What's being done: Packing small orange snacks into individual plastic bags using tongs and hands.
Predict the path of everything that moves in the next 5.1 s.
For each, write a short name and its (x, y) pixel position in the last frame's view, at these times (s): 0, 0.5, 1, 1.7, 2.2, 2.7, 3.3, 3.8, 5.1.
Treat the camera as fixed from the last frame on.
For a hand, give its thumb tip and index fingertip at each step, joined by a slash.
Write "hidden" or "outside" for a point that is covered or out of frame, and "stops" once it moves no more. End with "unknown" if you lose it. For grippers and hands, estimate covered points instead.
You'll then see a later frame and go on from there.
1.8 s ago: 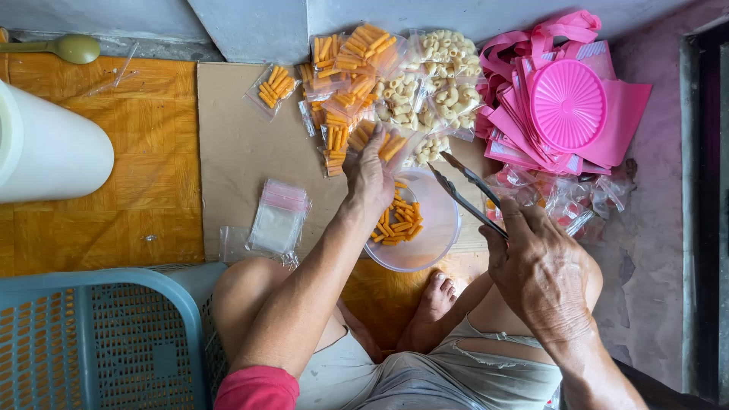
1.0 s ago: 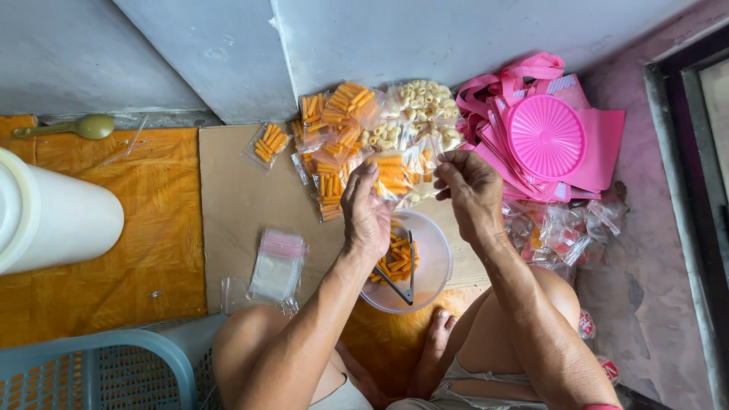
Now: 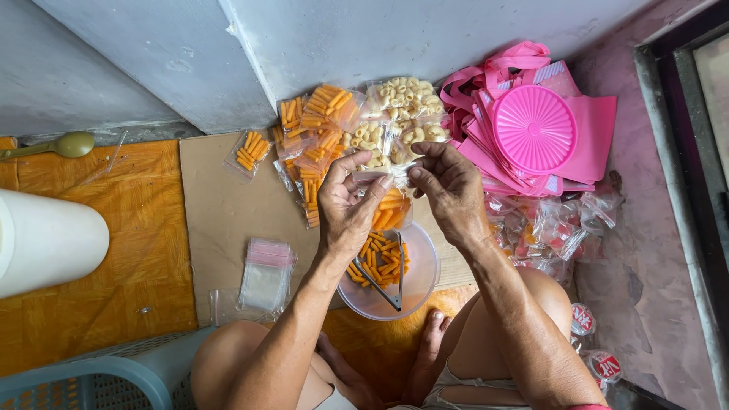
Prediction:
metal tongs: (386, 279) (386, 279) (386, 279) (386, 279) (386, 279) (386, 279) (386, 279) (386, 279) (373, 266)
small clear bag of orange snacks: (386, 202) (385, 200) (385, 201) (385, 207) (386, 209) (388, 202) (377, 201) (365, 248) (240, 151)
left hand: (388, 179)/(371, 155) (385, 177)/(364, 149) (386, 179)/(363, 150) (389, 184)/(360, 150) (373, 186)/(348, 147) (360, 182)/(338, 150) (359, 179)/(354, 172) (315, 175)/(307, 161) (257, 239)/(250, 239)
right hand: (414, 171)/(415, 148) (413, 168)/(421, 150) (401, 177)/(415, 155) (398, 182)/(413, 164) (405, 179)/(426, 166) (410, 176)/(431, 163) (391, 185)/(404, 156) (360, 240)/(363, 241) (375, 303)/(384, 288)

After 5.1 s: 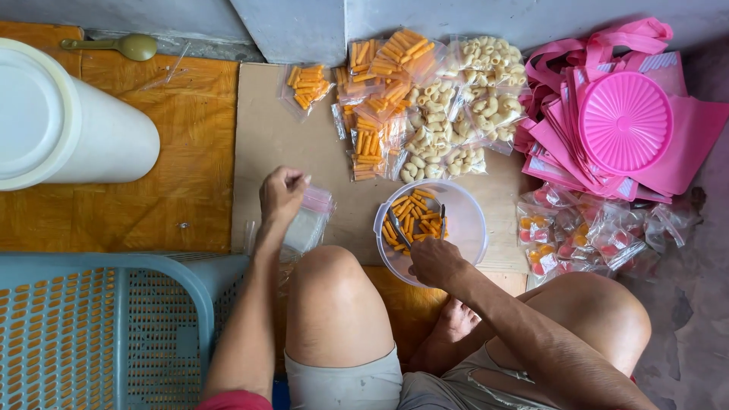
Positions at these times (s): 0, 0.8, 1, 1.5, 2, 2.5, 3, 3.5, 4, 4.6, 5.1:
metal tongs: (417, 233) (419, 236) (427, 236) (440, 222) (456, 273) (498, 274) (485, 303) (498, 312) (507, 305) (511, 301) (518, 285)
small clear zip bag: (305, 222) (304, 213) (295, 218) (264, 226) (361, 248) (419, 250) (452, 250) (410, 198) (421, 192) (426, 191) (433, 195)
left hand: (309, 180)/(301, 178) (299, 220)/(297, 215) (291, 221)/(285, 220) (286, 214)/(277, 215) (353, 228)/(343, 234) (443, 262)/(445, 269) (452, 233)/(463, 190) (405, 169)/(417, 155) (432, 178)/(434, 174) (434, 181)/(439, 175) (444, 182)/(448, 182)
right hand: (411, 270)/(422, 258) (427, 270)/(432, 258) (454, 255)/(457, 247) (482, 262)/(468, 212) (490, 285)/(475, 233) (489, 291)/(499, 254) (481, 330)/(474, 286) (496, 347)/(501, 305) (504, 348)/(507, 310) (506, 342)/(512, 302) (513, 337)/(519, 298)

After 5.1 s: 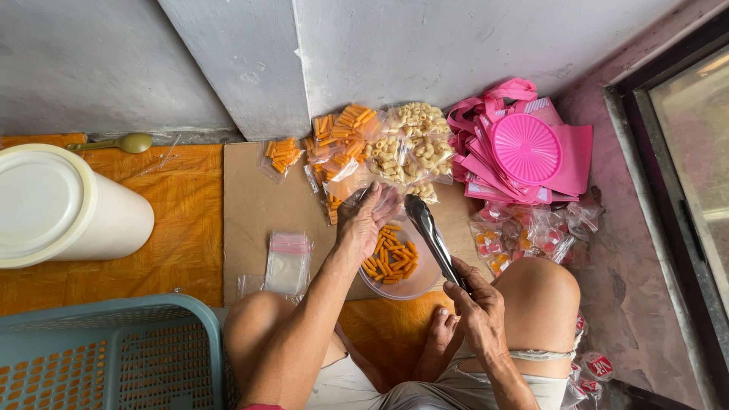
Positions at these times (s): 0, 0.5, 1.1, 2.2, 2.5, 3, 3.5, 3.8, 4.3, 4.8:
metal tongs: (434, 239) (412, 233) (427, 245) (421, 256) (420, 238) (403, 229) (402, 224) (408, 227) (410, 231) (417, 252)
small clear zip bag: (367, 191) (395, 231) (343, 191) (341, 199) (349, 197) (355, 203) (360, 196) (365, 200) (368, 203) (360, 200)
left hand: (377, 189)/(382, 190) (427, 231)/(409, 226) (353, 181)/(343, 180) (340, 183)/(343, 182) (344, 183)/(350, 184) (363, 194)/(359, 190) (356, 191)/(363, 186) (370, 199)/(368, 196) (372, 203)/(370, 201) (358, 196)/(357, 195)
right hand: (449, 289)/(449, 261) (426, 278)/(427, 253) (442, 274)/(443, 245) (456, 286)/(445, 260) (450, 264)/(440, 237) (429, 261)/(425, 226) (428, 257)/(426, 228) (432, 257)/(430, 229) (434, 261)/(431, 234) (443, 276)/(436, 253)

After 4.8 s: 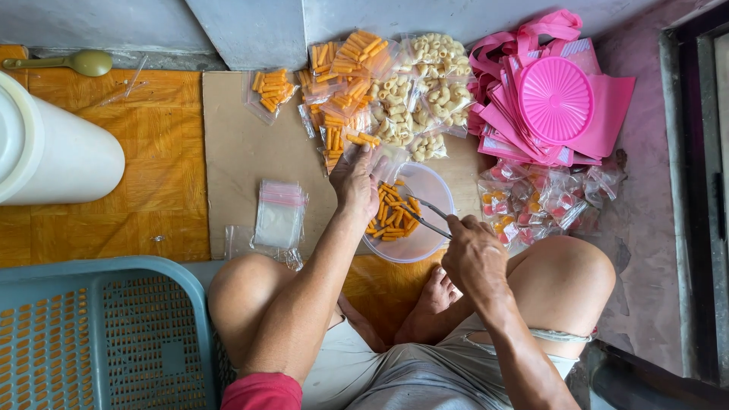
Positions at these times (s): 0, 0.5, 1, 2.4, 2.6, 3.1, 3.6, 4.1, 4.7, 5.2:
metal tongs: (428, 215) (411, 195) (454, 198) (428, 204) (410, 209) (404, 209) (395, 202) (399, 204) (437, 202) (418, 192)
small clear zip bag: (368, 149) (365, 150) (366, 151) (353, 147) (355, 145) (355, 145) (354, 145) (350, 145) (353, 146) (361, 149)
left hand: (367, 146)/(364, 142) (363, 146)/(360, 142) (359, 148)/(357, 143) (355, 146)/(352, 142) (359, 145)/(357, 143) (356, 146)/(354, 144) (356, 145)/(352, 142) (351, 144)/(347, 141) (353, 149)/(349, 145) (374, 148)/(368, 144)
right hand: (456, 244)/(450, 218) (428, 211)/(429, 199) (496, 233)/(481, 205) (457, 234)/(451, 209) (437, 235)/(433, 218) (426, 229)/(421, 218) (420, 213)/(411, 200) (423, 222)/(418, 207) (468, 235)/(460, 208) (446, 222)/(438, 196)

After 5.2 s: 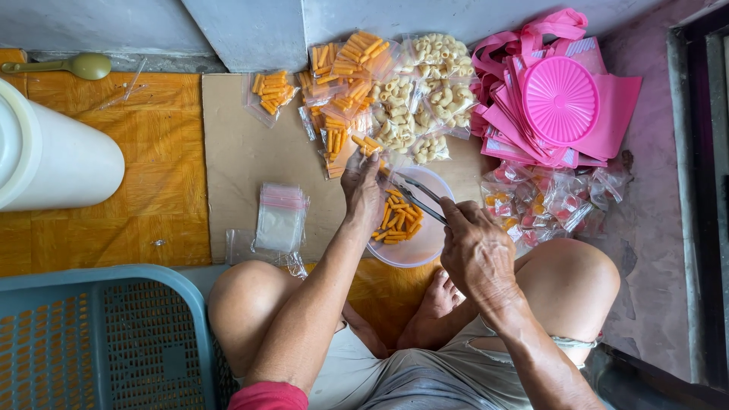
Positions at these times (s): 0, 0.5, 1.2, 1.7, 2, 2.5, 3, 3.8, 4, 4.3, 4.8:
metal tongs: (423, 198) (407, 210) (442, 200) (413, 208) (405, 216) (417, 211) (419, 206) (416, 209) (416, 207) (420, 210) (426, 206)
small clear zip bag: (364, 153) (354, 150) (351, 151) (357, 150) (358, 145) (375, 141) (376, 144) (370, 145) (368, 150) stops
left hand: (378, 152)/(372, 148) (363, 148)/(358, 146) (357, 150)/(351, 147) (363, 151)/(358, 147) (368, 149)/(357, 142) (383, 155)/(359, 134) (373, 154)/(367, 145) (373, 149)/(372, 146) (365, 152)/(364, 152) (374, 153)/(370, 153) (365, 149)/(362, 152)
right hand: (451, 229)/(443, 201) (425, 234)/(427, 216) (462, 237)/(463, 218) (418, 239)/(419, 222) (413, 252)/(415, 233) (430, 255)/(433, 232) (434, 246)/(439, 221) (435, 243)/(435, 211) (436, 246)/(441, 211) (440, 246)/(440, 216) (444, 245)/(450, 213)

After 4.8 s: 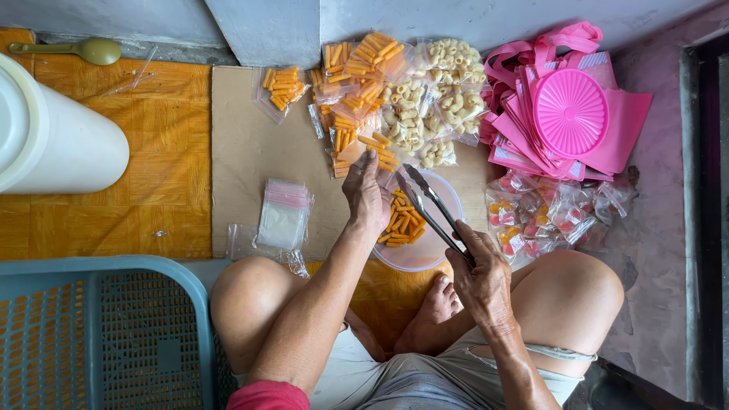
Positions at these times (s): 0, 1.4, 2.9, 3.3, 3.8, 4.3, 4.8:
metal tongs: (434, 212) (422, 211) (462, 230) (432, 207) (436, 208) (434, 206) (430, 206)
small clear zip bag: (377, 153) (373, 152) (377, 156) (387, 159) stops
left hand: (374, 151)/(370, 153) (373, 151)/(378, 142) (357, 143)/(364, 135) (359, 142)/(386, 139) (371, 151)/(394, 149) (370, 155)/(385, 150) (370, 148)/(382, 148)
right hand: (450, 252)/(457, 220) (440, 248)/(442, 217) (507, 253)/(495, 230) (482, 230)/(457, 210) (483, 234)/(466, 206) (474, 230)/(458, 198) (469, 229)/(453, 202)

